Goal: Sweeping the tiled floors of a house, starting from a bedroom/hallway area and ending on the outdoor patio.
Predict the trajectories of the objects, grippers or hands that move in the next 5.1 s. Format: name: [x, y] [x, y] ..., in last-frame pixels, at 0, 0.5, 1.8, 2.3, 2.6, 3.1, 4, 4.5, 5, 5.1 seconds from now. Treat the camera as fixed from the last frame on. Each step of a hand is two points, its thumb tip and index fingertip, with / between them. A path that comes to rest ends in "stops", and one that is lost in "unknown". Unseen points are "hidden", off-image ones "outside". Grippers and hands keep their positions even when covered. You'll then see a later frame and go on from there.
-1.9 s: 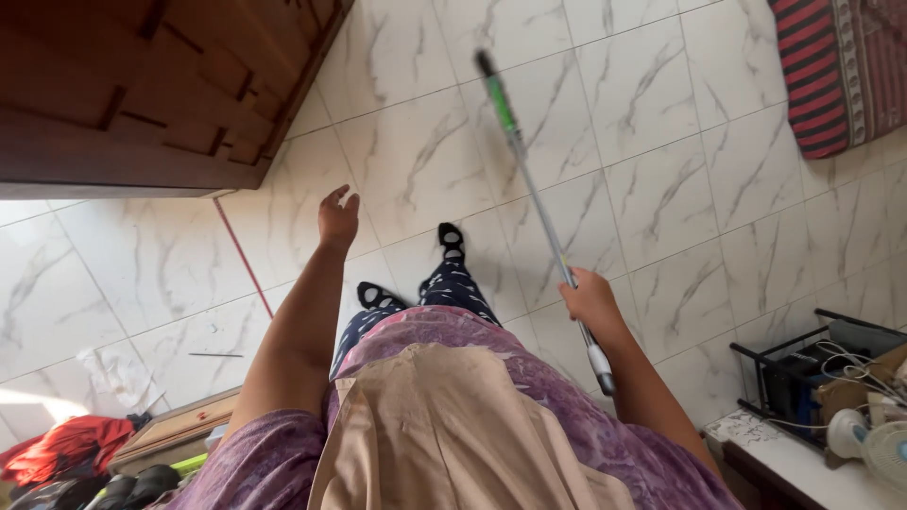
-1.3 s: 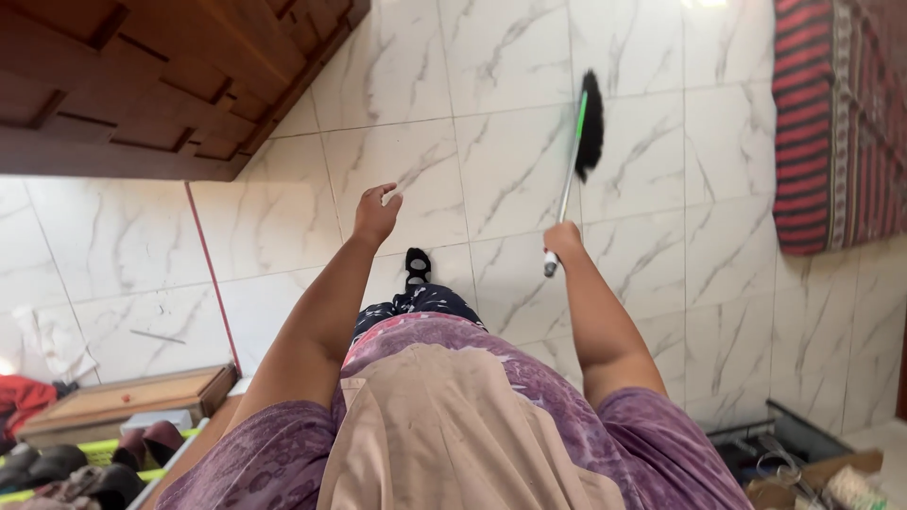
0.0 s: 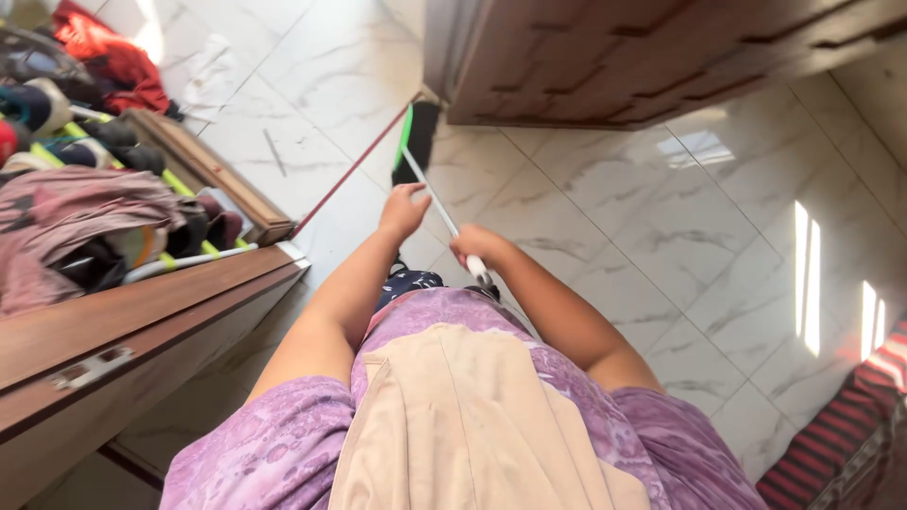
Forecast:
green and black broom with grey handle: [429, 191] [405, 135] [394, 33] outside [369, 54] outside [212, 52] outside [187, 24] outside
left hand: [427, 195]/[421, 184] [311, 183]/[306, 175] [276, 115]/[272, 113] [256, 120]/[254, 122] [255, 120]/[254, 122] [225, 130]/[224, 132] [183, 133]/[188, 131] stops
right hand: [453, 249]/[456, 256] [465, 254]/[464, 239] [473, 129]/[470, 119] [397, 51]/[389, 47] [462, 122]/[459, 115] [346, 80]/[346, 76] [320, 107]/[329, 116] outside outside outside

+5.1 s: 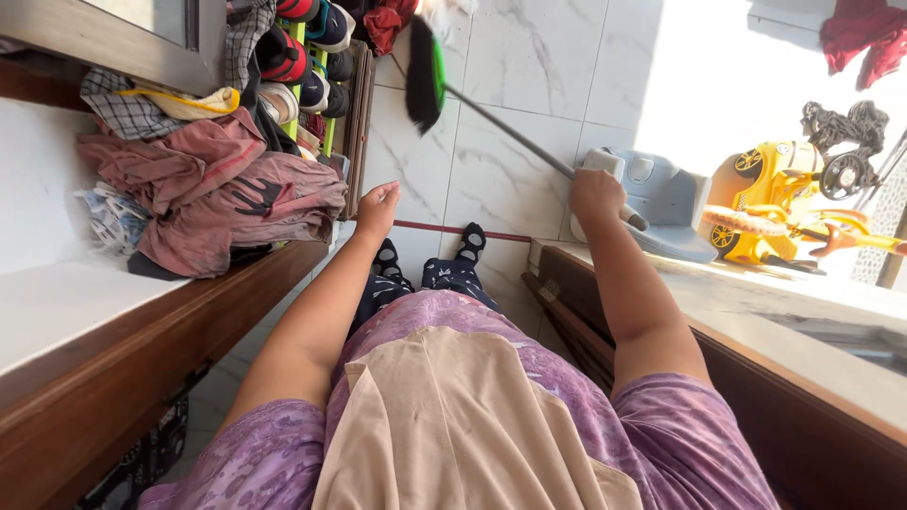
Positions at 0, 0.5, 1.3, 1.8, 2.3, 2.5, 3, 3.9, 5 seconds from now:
green and black broom with grey handle: [507, 130] [536, 158] [591, 92] [530, 188] [613, 55] [564, 39] [568, 3] outside outside
left hand: [399, 190]/[400, 185] [427, 196]/[426, 192] [416, 183]/[415, 182] [430, 167]/[429, 167] [455, 124]/[455, 129] [446, 89]/[446, 96] [418, 5]/[419, 26] outside/[419, 20] outside
right hand: [576, 180]/[580, 181] [638, 190]/[639, 177] [673, 133]/[681, 135] [614, 192]/[615, 186] [685, 99]/[688, 118] [648, 115]/[650, 113] [638, 71]/[639, 77] [639, 41]/[646, 37] [656, 15]/[654, 23]

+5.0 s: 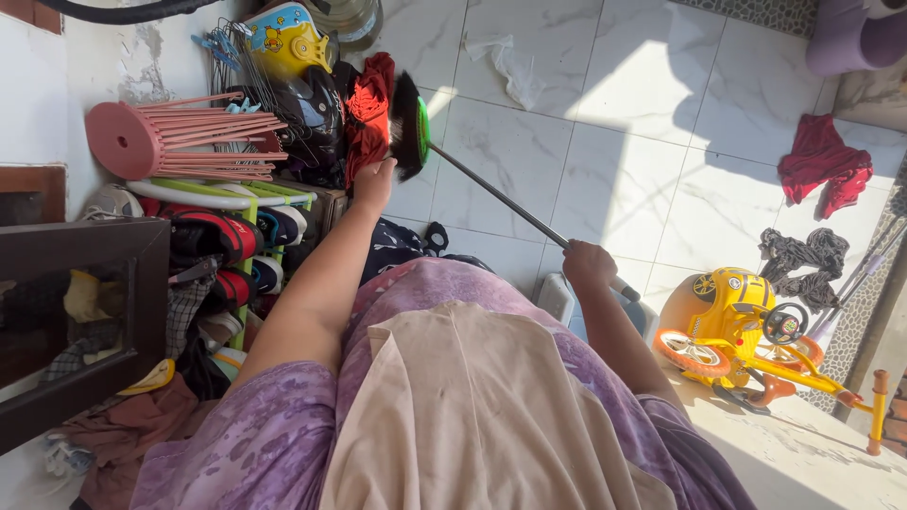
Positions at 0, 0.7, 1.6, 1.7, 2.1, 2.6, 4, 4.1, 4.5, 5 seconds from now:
green and black broom with grey handle: [499, 198] [478, 206] [498, 180] [514, 161] [573, 94] [564, 215] [456, 292] [470, 268] [556, 143] [504, 278]
left hand: [392, 159]/[390, 174] [386, 152]/[388, 168] [395, 141]/[397, 157] [400, 141]/[399, 158] [421, 148]/[422, 155] [463, 105]/[465, 113] [521, 135]/[502, 136] [511, 130]/[494, 133] [513, 145]/[506, 156] [512, 120]/[505, 130]
right hand: [566, 251]/[567, 250] [552, 259]/[554, 255] [560, 230]/[559, 230] [577, 204]/[579, 208] [611, 171]/[617, 155] [635, 255]/[631, 259] [384, 327]/[376, 329] [402, 301]/[395, 305] [484, 207]/[484, 209] [416, 322]/[419, 328]

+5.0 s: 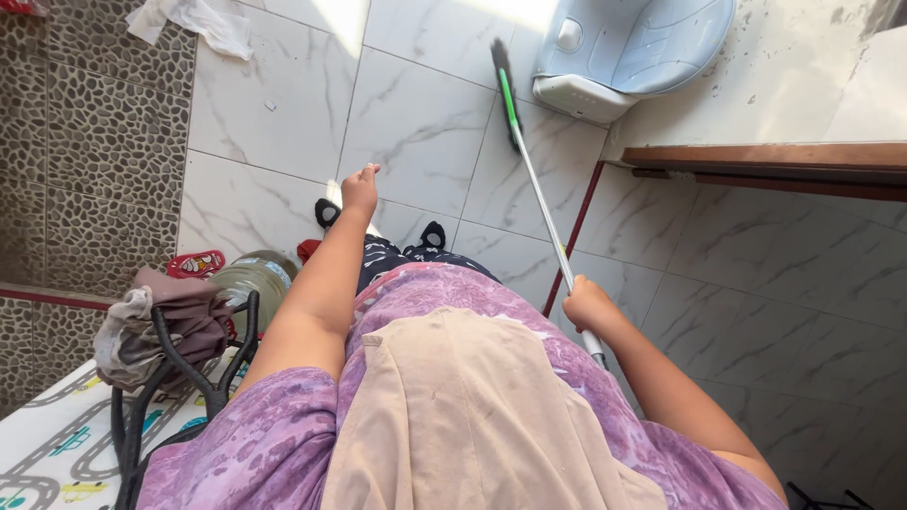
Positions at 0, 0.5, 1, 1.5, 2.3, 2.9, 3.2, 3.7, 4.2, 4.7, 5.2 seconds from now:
green and black broom with grey handle: [539, 195] [320, 156] [230, 79] [188, 117] [363, 177] outside outside [483, 9] outside outside outside
left hand: [370, 166]/[379, 170] [254, 164]/[270, 165] [182, 160]/[205, 160] [194, 141]/[215, 142] [203, 119]/[225, 123] [238, 70]/[255, 79] [314, 6]/[329, 15] outside outside outside outside
right hand: [570, 299]/[576, 295] [371, 224]/[372, 222] [335, 178]/[340, 170] [268, 195]/[276, 194] [393, 249]/[394, 257] [358, 74]/[359, 72] [536, 145]/[540, 134] [501, 100]/[504, 108] outside outside outside

